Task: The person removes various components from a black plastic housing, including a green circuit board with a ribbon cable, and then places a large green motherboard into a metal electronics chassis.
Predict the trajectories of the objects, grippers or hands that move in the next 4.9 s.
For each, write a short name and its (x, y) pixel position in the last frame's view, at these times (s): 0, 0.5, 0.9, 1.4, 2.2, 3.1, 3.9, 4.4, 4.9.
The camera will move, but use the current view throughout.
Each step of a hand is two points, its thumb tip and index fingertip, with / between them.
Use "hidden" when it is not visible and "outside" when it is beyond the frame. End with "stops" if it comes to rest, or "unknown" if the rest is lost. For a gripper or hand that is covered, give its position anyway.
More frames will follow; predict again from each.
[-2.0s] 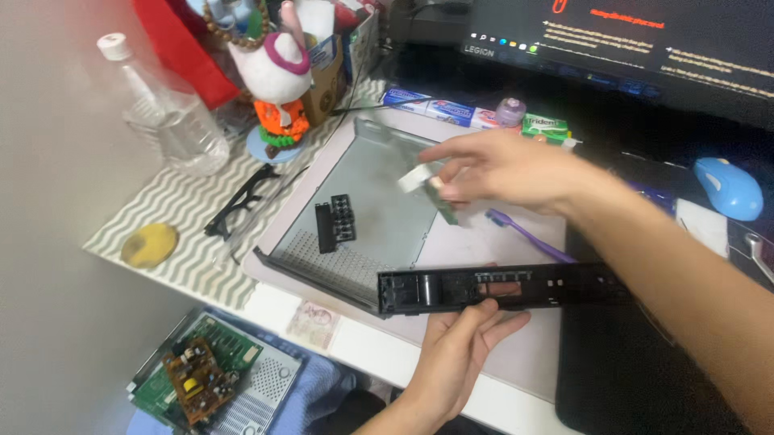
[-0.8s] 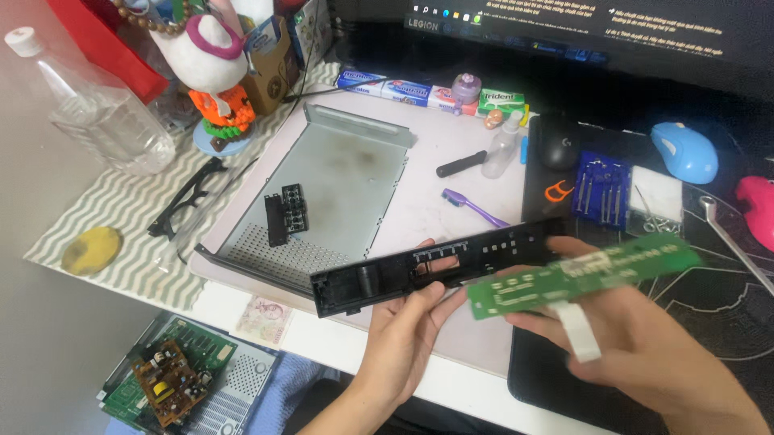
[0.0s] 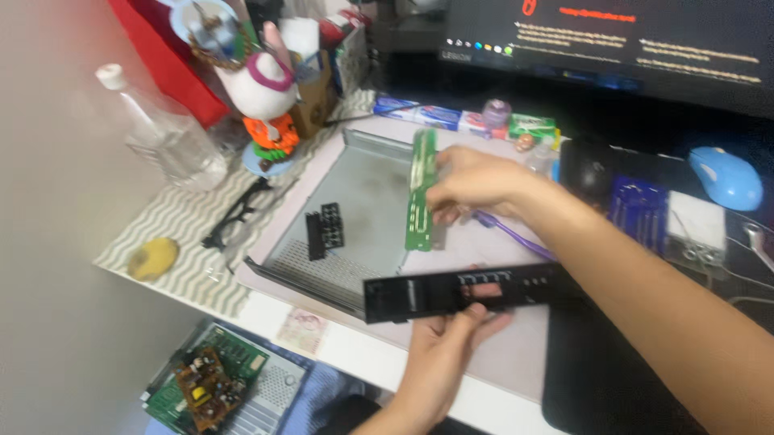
long black plastic front panel housing: (472, 291) (465, 295) (458, 295) (468, 297) (472, 297) (585, 243) (537, 286) (540, 293) (559, 300)
narrow green circuit board with ribbon cable: (422, 190) (389, 221) (403, 218) stops
small dark glossy display cover: (314, 236) (314, 236) (294, 225) (471, 219) (527, 233) (630, 329) (594, 300) (563, 306) (565, 306)
left hand: (478, 304)/(481, 286) (483, 306)/(484, 276) (479, 305)/(489, 289) (479, 309)/(485, 291) (482, 313)/(473, 272) (572, 274)/(550, 187) (557, 313)/(561, 235) (571, 326)/(548, 280) (584, 327)/(559, 297)
right hand: (431, 203)/(436, 163) (370, 215)/(352, 174) (293, 247)/(269, 219) (511, 240)/(439, 182) (541, 220)/(499, 188) (663, 333)/(642, 282) (621, 332)/(658, 280) (585, 327)/(600, 293) (586, 325)/(603, 296)

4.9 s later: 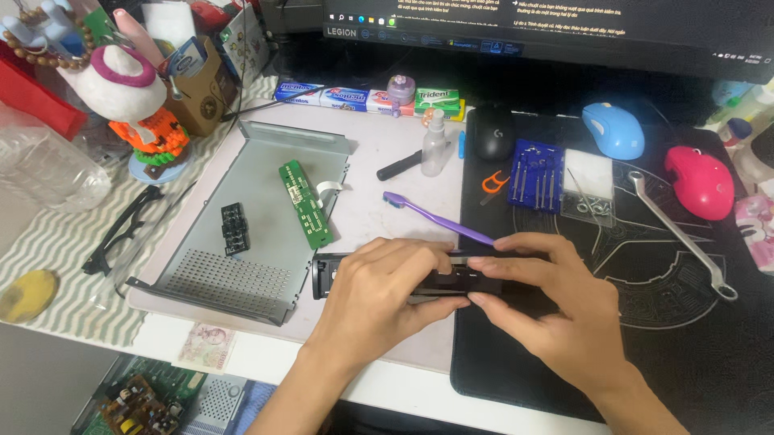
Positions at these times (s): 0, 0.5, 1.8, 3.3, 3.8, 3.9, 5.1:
long black plastic front panel housing: (445, 275) (453, 271) (425, 278) (408, 277) (378, 269) (368, 273) (407, 270)
black plastic button strip: (235, 228) (235, 228) (235, 228) (235, 228) (235, 228) (241, 242) (494, 269)
left hand: (467, 299)/(440, 274) (469, 299)/(444, 278) (398, 296)/(387, 307) (356, 270)/(408, 272) (357, 271)/(381, 290) (356, 274)/(367, 302) (371, 280)/(373, 241)
right hand: (476, 296)/(483, 266) (477, 297)/(489, 252) (504, 291)/(476, 266) (460, 310)/(448, 249) (267, 204)/(210, 222) (258, 220)/(213, 243) (532, 303)/(543, 263)

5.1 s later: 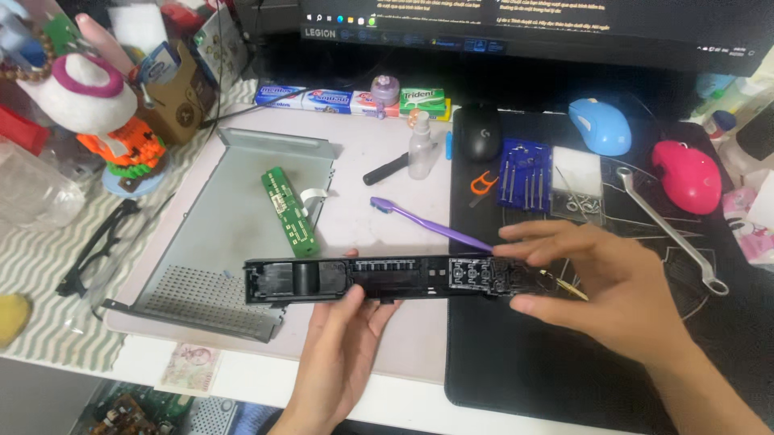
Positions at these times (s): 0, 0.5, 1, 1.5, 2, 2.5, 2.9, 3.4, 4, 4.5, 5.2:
long black plastic front panel housing: (393, 278) (391, 268) (389, 266) (395, 263) (388, 256) (387, 260) (390, 262) (385, 265) (399, 271) (394, 270) (390, 267)
black plastic button strip: (481, 274) (471, 281) (474, 273) (481, 268) (474, 269) (468, 269) (469, 272) (464, 277) (468, 283) (471, 280) (468, 274)
left hand: (357, 289)/(358, 247) (372, 288)/(395, 255) (438, 279)/(397, 248) (448, 276)/(403, 253) (453, 279)/(397, 250) (460, 291)/(397, 248) (447, 282)/(399, 242) (425, 274)/(389, 249) (438, 278)/(406, 251) (444, 280)/(405, 254) (429, 272)/(391, 251)
right hand: (522, 309)/(531, 267) (499, 308)/(512, 271) (500, 298)/(512, 268) (508, 292)/(515, 256) (515, 281)/(522, 248) (508, 288)/(515, 249) (508, 294)/(507, 255) (516, 291)/(516, 237) (512, 294)/(502, 243) (513, 272)/(519, 265) (524, 282)/(517, 256)

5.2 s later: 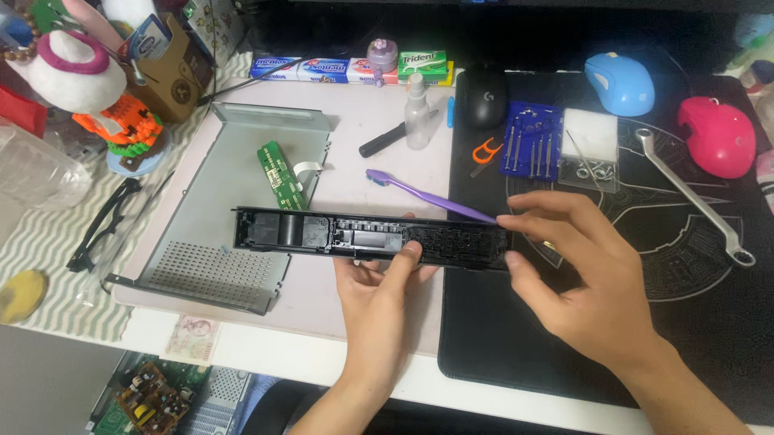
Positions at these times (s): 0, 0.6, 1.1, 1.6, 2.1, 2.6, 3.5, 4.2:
long black plastic front panel housing: (373, 238) (374, 240) (357, 242) (372, 248) (376, 252) (392, 253) (386, 251) (395, 246)
black plastic button strip: (456, 244) (452, 246) (448, 248) (461, 253) (458, 258) (467, 259) stops
left hand: (413, 242)/(377, 222) (406, 248)/(372, 229) (407, 245)/(361, 216) (423, 254)/(378, 221) (423, 252)/(392, 232) (431, 250)/(403, 234) (436, 253)/(406, 233) (443, 252)/(403, 230)
right hand: (512, 252)/(503, 223) (553, 250)/(525, 235) (506, 253)/(517, 248) (507, 254)/(509, 258) (505, 260)/(544, 254) (507, 261)/(525, 240) (507, 257)/(503, 236) (495, 260)/(498, 237)

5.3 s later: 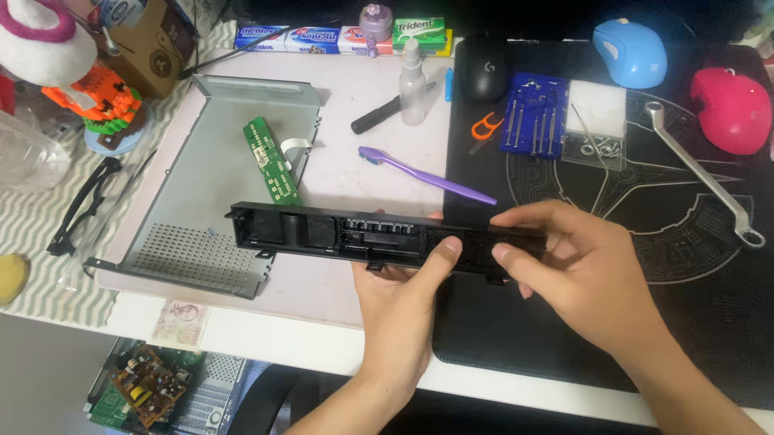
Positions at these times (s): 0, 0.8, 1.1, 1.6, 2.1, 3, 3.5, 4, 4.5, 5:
long black plastic front panel housing: (385, 239) (381, 243) (376, 245) (385, 249) (385, 248) (393, 239) (398, 238) (360, 242) (394, 216) (384, 221)
black plastic button strip: (474, 253) (469, 252) (472, 254) (481, 255) (474, 257) (480, 247) (476, 245) (471, 236) (471, 253) (478, 268)
left hand: (453, 242)/(414, 213) (445, 238)/(406, 219) (451, 241)/(406, 221) (459, 244)/(421, 224) (445, 241)/(421, 222) (440, 247)/(408, 220) (422, 247)/(412, 224) (431, 257)/(384, 203) (430, 237)/(422, 209) (426, 240)/(410, 223)
right hand: (499, 253)/(494, 231) (498, 249)/(487, 231) (502, 247)/(490, 233) (508, 243)/(497, 231) (511, 248)/(500, 236) (520, 237)/(508, 225) (522, 234)/(511, 225) (478, 255)/(446, 234) (500, 205)/(461, 243) (448, 247)/(445, 250)

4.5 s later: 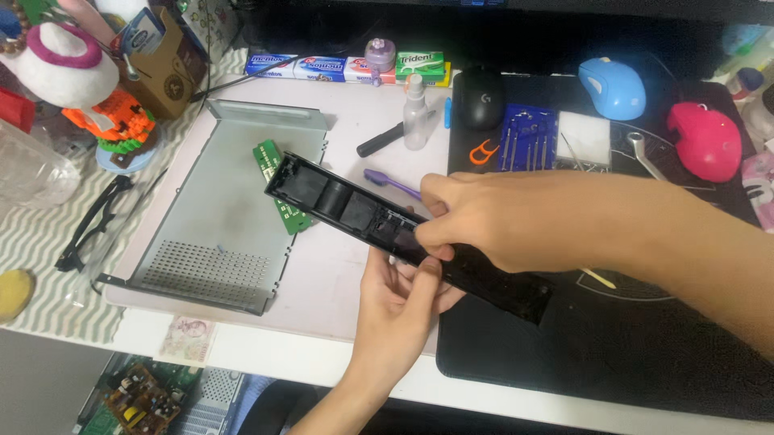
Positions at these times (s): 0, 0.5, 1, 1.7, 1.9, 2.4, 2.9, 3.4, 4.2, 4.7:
long black plastic front panel housing: (402, 236) (391, 240) (381, 231) (375, 238) (379, 237) (370, 234) (364, 235) (361, 240) stops
black plastic button strip: (474, 271) (480, 285) (472, 270) (463, 252) (463, 251) (452, 240) (445, 239) (439, 242) (435, 246) (438, 250)
left hand: (436, 255)/(427, 229) (431, 258)/(416, 241) (426, 247)/(414, 235) (393, 248)/(381, 243) (393, 247)/(381, 248) (407, 242)/(387, 234) (398, 249)/(379, 240) (401, 243)/(381, 235) (401, 242)/(380, 241) (403, 244)/(383, 245)
right hand: (500, 226)/(464, 261) (451, 265)/(449, 268) (456, 255)/(467, 265) (522, 238)/(515, 227) (516, 242)/(508, 230) (497, 243)/(504, 229) (489, 237)/(497, 228) (477, 236)/(497, 239) (476, 239)/(500, 251) (476, 243)/(498, 256)

